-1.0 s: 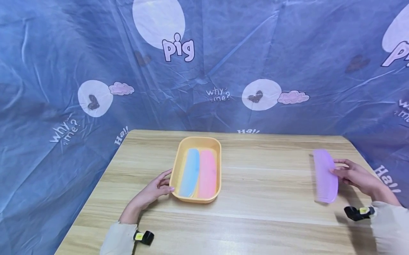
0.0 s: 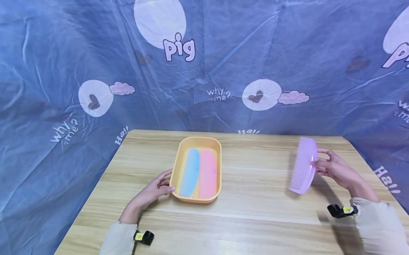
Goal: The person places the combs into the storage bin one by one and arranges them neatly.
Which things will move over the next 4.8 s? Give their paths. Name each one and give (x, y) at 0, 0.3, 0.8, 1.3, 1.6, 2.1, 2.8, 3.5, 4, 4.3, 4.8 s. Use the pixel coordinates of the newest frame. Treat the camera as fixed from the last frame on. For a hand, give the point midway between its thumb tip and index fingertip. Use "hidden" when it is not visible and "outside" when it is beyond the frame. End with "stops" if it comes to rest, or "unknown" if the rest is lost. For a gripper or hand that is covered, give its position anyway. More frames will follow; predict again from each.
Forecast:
purple comb: (304, 166) (295, 162) (280, 158) (261, 154) (251, 151) (234, 149) (214, 158) (212, 164) (212, 166) stops
right hand: (322, 159) (315, 155) (297, 149) (276, 143) (266, 140) (248, 139) (225, 146) (220, 152) stops

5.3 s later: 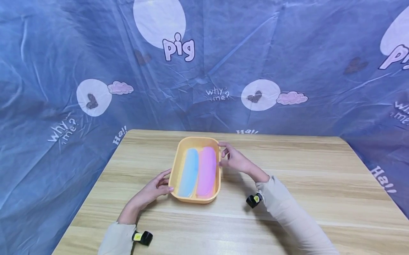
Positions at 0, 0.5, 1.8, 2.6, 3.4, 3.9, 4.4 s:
right hand: (222, 155) (222, 155) (202, 164) (202, 170) (205, 172) stops

